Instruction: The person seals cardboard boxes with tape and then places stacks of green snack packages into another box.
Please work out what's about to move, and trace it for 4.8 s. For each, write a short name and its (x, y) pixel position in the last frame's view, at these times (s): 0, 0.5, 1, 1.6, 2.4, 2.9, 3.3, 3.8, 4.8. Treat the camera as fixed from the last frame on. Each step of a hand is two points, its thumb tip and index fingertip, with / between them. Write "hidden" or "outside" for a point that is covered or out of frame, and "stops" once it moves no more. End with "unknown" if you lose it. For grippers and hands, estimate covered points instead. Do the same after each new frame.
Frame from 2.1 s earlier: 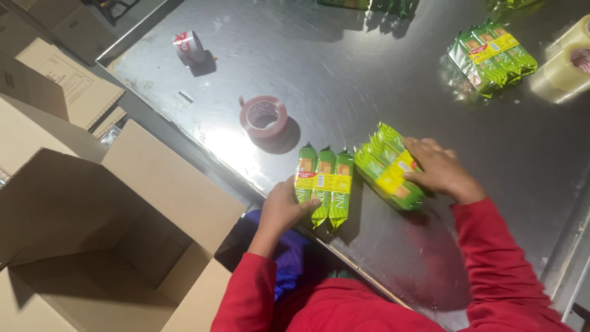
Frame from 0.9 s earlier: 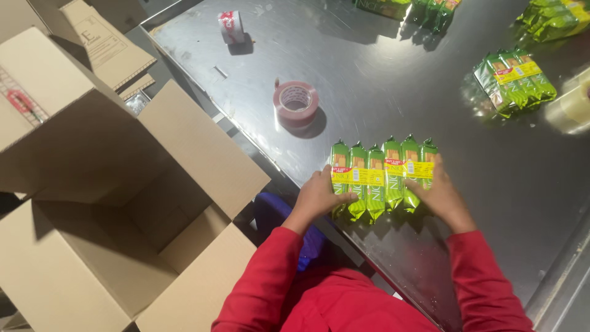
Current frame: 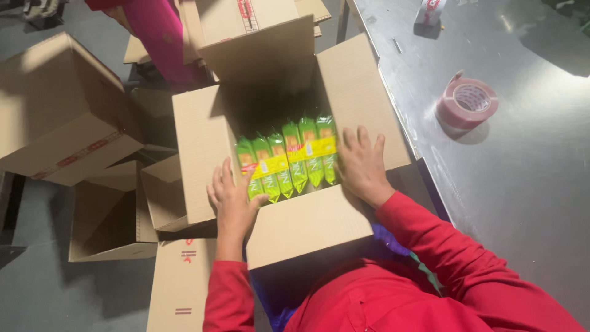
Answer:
green biscuit bundle with yellow band: (265, 167) (280, 179) stops
green biscuit bundle with yellow band: (310, 151) (321, 171) stops
green biscuit bundle with yellow band: hidden hidden outside outside outside outside outside outside (587, 214)
left hand: (263, 201)/(250, 173) (347, 235)/(344, 202) (356, 218)/(358, 209) (534, 255)/(548, 247) (513, 248)/(512, 245) (529, 227)/(534, 221) (511, 220)/(510, 217) (514, 220)/(520, 216) (513, 226)/(513, 221)
right hand: (329, 160)/(339, 130) (460, 182)/(467, 163) outside (564, 210)/outside (570, 202)/outside outside outside outside (576, 91)/outside

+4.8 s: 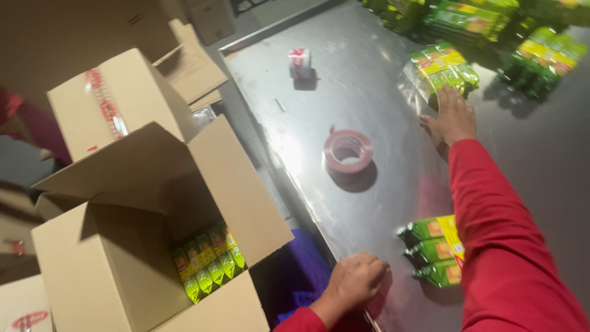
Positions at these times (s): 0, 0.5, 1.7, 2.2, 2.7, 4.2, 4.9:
green biscuit bundle with yellow band: (438, 249) (463, 250) (394, 243) (398, 246) (346, 235) (159, 221) (159, 221)
green biscuit bundle with yellow band: (442, 70) (564, 254) (465, 250) (481, 267) (437, 247) (185, 209) (185, 209)
left hand: (384, 275)/(384, 269) (450, 301)/(471, 280) (370, 253)/(364, 221) (375, 248)/(365, 214) (282, 285)/(264, 257) (130, 281)/(118, 264) (152, 276)/(141, 259)
right hand: (424, 117)/(445, 89) outside (477, 242)/(471, 225) (498, 273)/(529, 253) (394, 280)/(486, 267) (164, 261)/(167, 245) (202, 325)/(200, 298)

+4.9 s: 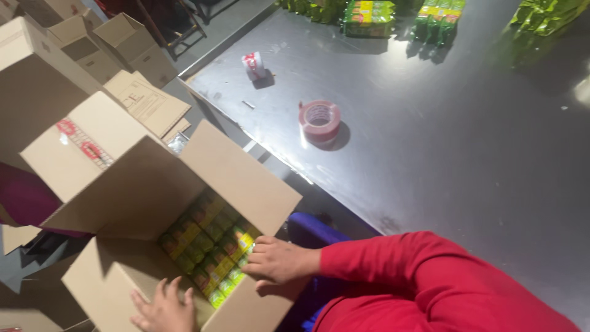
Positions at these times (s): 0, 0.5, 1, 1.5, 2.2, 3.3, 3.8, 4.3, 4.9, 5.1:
left hand: (190, 288)/(175, 276) (256, 204)/(250, 186) (239, 195)/(226, 181) (233, 189)/(214, 182) (232, 195)/(218, 184) (229, 188)/(214, 184) stops
right hand: (255, 292)/(244, 271) (250, 287)/(253, 284) (249, 283)/(238, 278) (255, 281)/(249, 272) (258, 290)/(254, 275) (255, 285)/(253, 273) stops

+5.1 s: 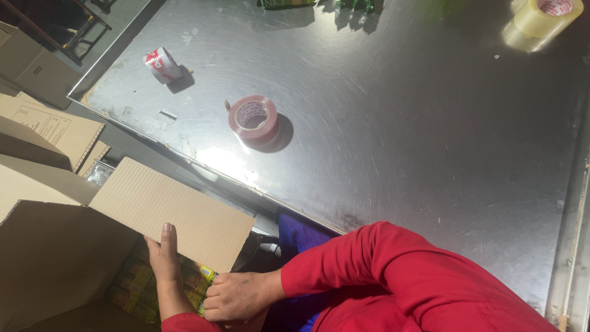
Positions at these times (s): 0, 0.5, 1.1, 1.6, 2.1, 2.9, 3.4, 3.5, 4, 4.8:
green biscuit bundle with yellow band: hidden hidden (381, 58) (358, 61) (371, 149) (370, 157) (380, 173) (375, 174) (349, 166) (353, 160)
green biscuit bundle with yellow band: hidden hidden (382, 35) (369, 35) (372, 120) (392, 148) (392, 148) (392, 148) (400, 138) (400, 159)
green biscuit bundle with yellow band: hidden hidden (389, 13) (381, 5) (373, 74) (367, 93) (451, 106) (434, 107) stops
left hand: (166, 226)/(151, 222) (165, 226)/(151, 221) (166, 226)/(151, 223) (169, 222)/(149, 222) (166, 223)/(149, 220) (289, 171)/(258, 150) (356, 184)/(345, 148) (352, 187)/(341, 152) (341, 199)/(318, 166) (335, 205)/(308, 174)
right hand: (224, 322)/(217, 313) (222, 323)/(218, 313) (224, 323)/(216, 314) (325, 85)/(334, 43) (375, 143)/(386, 127) (406, 99)/(407, 82) (487, 109)/(488, 88) (493, 114)/(511, 85) (409, 134)/(429, 91) (408, 152)/(426, 114)

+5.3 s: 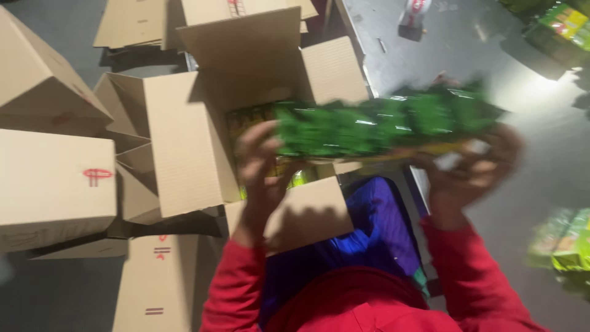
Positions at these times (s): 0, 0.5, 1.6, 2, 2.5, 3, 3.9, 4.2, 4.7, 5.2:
green biscuit bundle with yellow band: (330, 131) (266, 175) stops
green biscuit bundle with yellow band: (438, 116) (277, 160) (307, 164) stops
green biscuit bundle with yellow band: (567, 242) (567, 242) (567, 242) outside (485, 198) (480, 199) (503, 242) (492, 239) (491, 239) (508, 238)
green biscuit bundle with yellow band: hidden hidden hidden outside outside outside (551, 311) (540, 298) (545, 291) (556, 298)
left hand: (308, 163)/(288, 137) (237, 180)/(223, 155) (223, 177)/(230, 154) (302, 184)/(309, 160) (506, 255)/(536, 237) (487, 241)/(512, 236) (497, 236)/(490, 187) (478, 242)/(477, 224) (478, 244)/(464, 219) (483, 241)/(487, 213)
right hand: (411, 153)/(490, 130) (273, 150)/(265, 126) (355, 153)/(356, 123) outside outside outside outside (577, 277)/outside (566, 267)/outside (569, 271)/outside

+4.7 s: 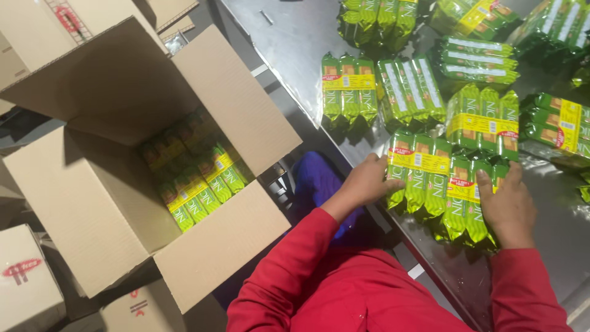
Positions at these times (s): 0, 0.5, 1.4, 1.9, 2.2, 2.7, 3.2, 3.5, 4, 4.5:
green biscuit bundle with yellow band: (418, 172) (419, 172) (414, 164) (431, 149) (420, 158) (402, 143) (153, 181) (159, 149) stops
green biscuit bundle with yellow band: (477, 196) (487, 198) (522, 174) (494, 177) (478, 172) (518, 147) (249, 110) (167, 124) (198, 128) (196, 123)
left hand: (402, 185)/(387, 165) (398, 187)/(393, 159) (363, 187)/(361, 172) (427, 159)/(407, 132) (413, 169)/(404, 149) (384, 175)/(355, 128) (125, 214)/(63, 236) (133, 185)/(60, 167) (144, 189)/(117, 168) (133, 194)/(131, 171)
right hand: (480, 175)/(514, 164) (484, 175)/(517, 165) (508, 158)/(536, 151) (493, 169)/(521, 172) (479, 165)/(505, 163) (479, 174)/(577, 158) (225, 119)/(281, 73) (197, 92)/(163, 61) (170, 169)/(152, 147) (157, 167)/(135, 146)

